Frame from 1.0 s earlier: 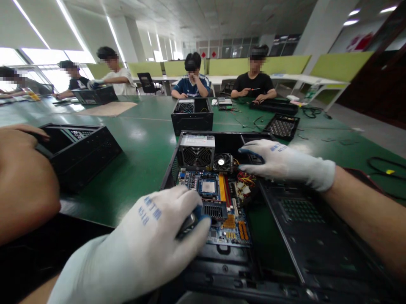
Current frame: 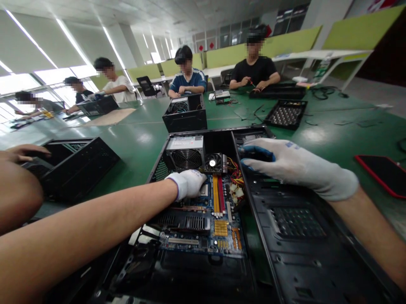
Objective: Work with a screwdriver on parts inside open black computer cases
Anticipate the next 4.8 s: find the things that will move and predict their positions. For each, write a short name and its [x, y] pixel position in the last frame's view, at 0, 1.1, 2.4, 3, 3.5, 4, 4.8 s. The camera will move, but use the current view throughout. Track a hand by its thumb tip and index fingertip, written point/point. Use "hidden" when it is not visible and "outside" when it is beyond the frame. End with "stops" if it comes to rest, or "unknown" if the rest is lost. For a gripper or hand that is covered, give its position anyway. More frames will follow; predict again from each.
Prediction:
large black computer case with blue motherboard: [225, 220] [225, 220] [215, 211] [144, 191] [112, 172] [71, 164] [71, 164]
black computer case with green motherboard: [185, 113] [185, 113] [185, 113] [185, 113] [185, 113] [184, 116] [186, 126]
left hand: [200, 195]/[203, 184] [202, 195]/[203, 185] [202, 192]/[197, 190] [58, 165]/[87, 179] [212, 215]/[205, 216] [206, 197]/[202, 199] [206, 196]/[202, 196]
right hand: [246, 163]/[240, 151] [245, 165]/[239, 155] [317, 208]/[287, 171] [193, 155]/[195, 156] [155, 143]/[160, 142] [187, 128]/[193, 116] [186, 130]/[193, 125]

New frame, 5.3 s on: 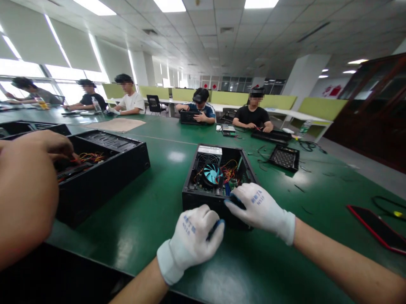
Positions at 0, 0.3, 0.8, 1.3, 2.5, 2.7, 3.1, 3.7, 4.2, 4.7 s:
black computer case with green motherboard: [219, 184] [234, 206] [253, 244] stops
round CPU cooler with turquoise fan: [211, 174] [211, 174] [211, 174] [223, 216] [218, 211] [228, 212] [245, 209] [243, 200] stops
left hand: [220, 222]/[216, 225] [225, 228]/[216, 231] [246, 296]/outside [245, 299]/outside [245, 297]/outside [246, 296]/outside [246, 296]/outside [247, 297]/outside [247, 296]/outside [247, 295]/outside
right hand: [226, 203]/[235, 200] [247, 250]/[254, 247] outside [235, 256]/[240, 234] [227, 234]/[227, 228] [237, 229]/[237, 221] [255, 221]/[258, 218] [247, 206]/[253, 202] [251, 203]/[243, 189] [242, 203]/[246, 195]

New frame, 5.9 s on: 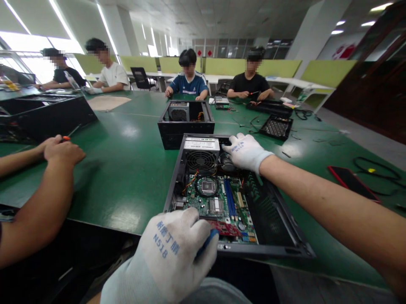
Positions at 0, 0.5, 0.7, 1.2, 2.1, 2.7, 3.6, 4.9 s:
left hand: [211, 231]/[204, 244] [210, 230]/[204, 244] [211, 230]/[204, 242] [211, 233]/[199, 246] [212, 236]/[201, 243] [215, 196]/[217, 190] [206, 185]/[209, 180] [209, 189]/[209, 181]
right hand: [227, 155]/[226, 150] [221, 168]/[225, 151] [223, 168]/[226, 151] [224, 168]/[227, 150] [231, 165]/[231, 147] [235, 154]/[238, 146] stops

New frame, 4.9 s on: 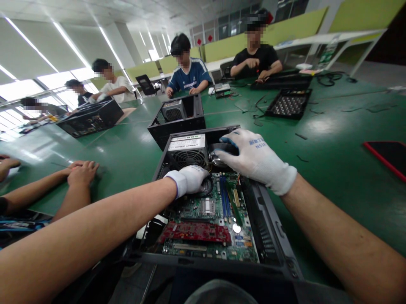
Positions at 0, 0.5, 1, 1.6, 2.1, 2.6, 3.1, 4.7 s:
black computer case with green motherboard: [213, 204] [213, 204] [213, 204] [213, 204] [213, 204] [213, 204] [205, 208] [61, 172]
black computer case with dark motherboard: [178, 119] [178, 119] [178, 119] [178, 119] [178, 119] [178, 119] [178, 119] [178, 135]
left hand: [204, 188]/[205, 180] [204, 188]/[206, 180] [202, 193]/[206, 179] [202, 195]/[208, 181] [200, 194]/[207, 180] [202, 195]/[206, 180] [215, 189]/[214, 169] unknown
right hand: [217, 151]/[221, 143] [217, 151]/[221, 143] [217, 152]/[222, 144] [226, 155]/[232, 136] [232, 156]/[237, 141] [238, 154]/[238, 143] [250, 172]/[242, 151] [177, 141]/[187, 135]

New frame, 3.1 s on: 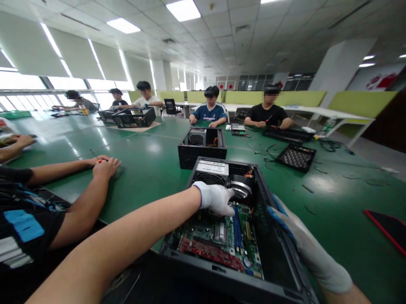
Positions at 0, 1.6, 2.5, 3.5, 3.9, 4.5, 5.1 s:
black computer case with green motherboard: [228, 230] [106, 162] stops
black computer case with dark motherboard: [203, 147] [202, 158] [221, 222] [231, 230] stops
round CPU cooler with dark blue fan: hidden hidden [204, 202] [206, 205] [206, 206] [234, 190] [233, 189]
right hand: [272, 207]/[263, 188] [203, 164]/[212, 161] outside/[248, 281] [216, 217]/[215, 216] [217, 219]/[215, 217] [239, 200]/[241, 200] [234, 195]/[240, 191]

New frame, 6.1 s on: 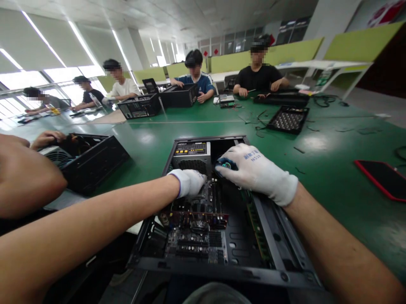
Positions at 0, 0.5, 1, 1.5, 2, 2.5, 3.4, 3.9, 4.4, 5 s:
black computer case with dark motherboard: [213, 211] [213, 211] [213, 211] [213, 211] [213, 211] [213, 211] [203, 210] [181, 190] [121, 175] [75, 163]
left hand: [194, 196]/[203, 185] [199, 194]/[202, 187] [199, 192]/[202, 185] [199, 193]/[202, 186] [198, 193]/[203, 183] [198, 195]/[203, 185] [216, 181]/[211, 179] [168, 208]/[172, 206] [174, 212]/[177, 205] [199, 195]/[200, 198]
right hand: [217, 168]/[222, 162] [217, 172]/[223, 164] [217, 172]/[222, 165] [218, 172]/[223, 165] [217, 172]/[223, 166] [218, 172]/[224, 166] [253, 175]/[261, 155] [231, 169]/[233, 155] unknown

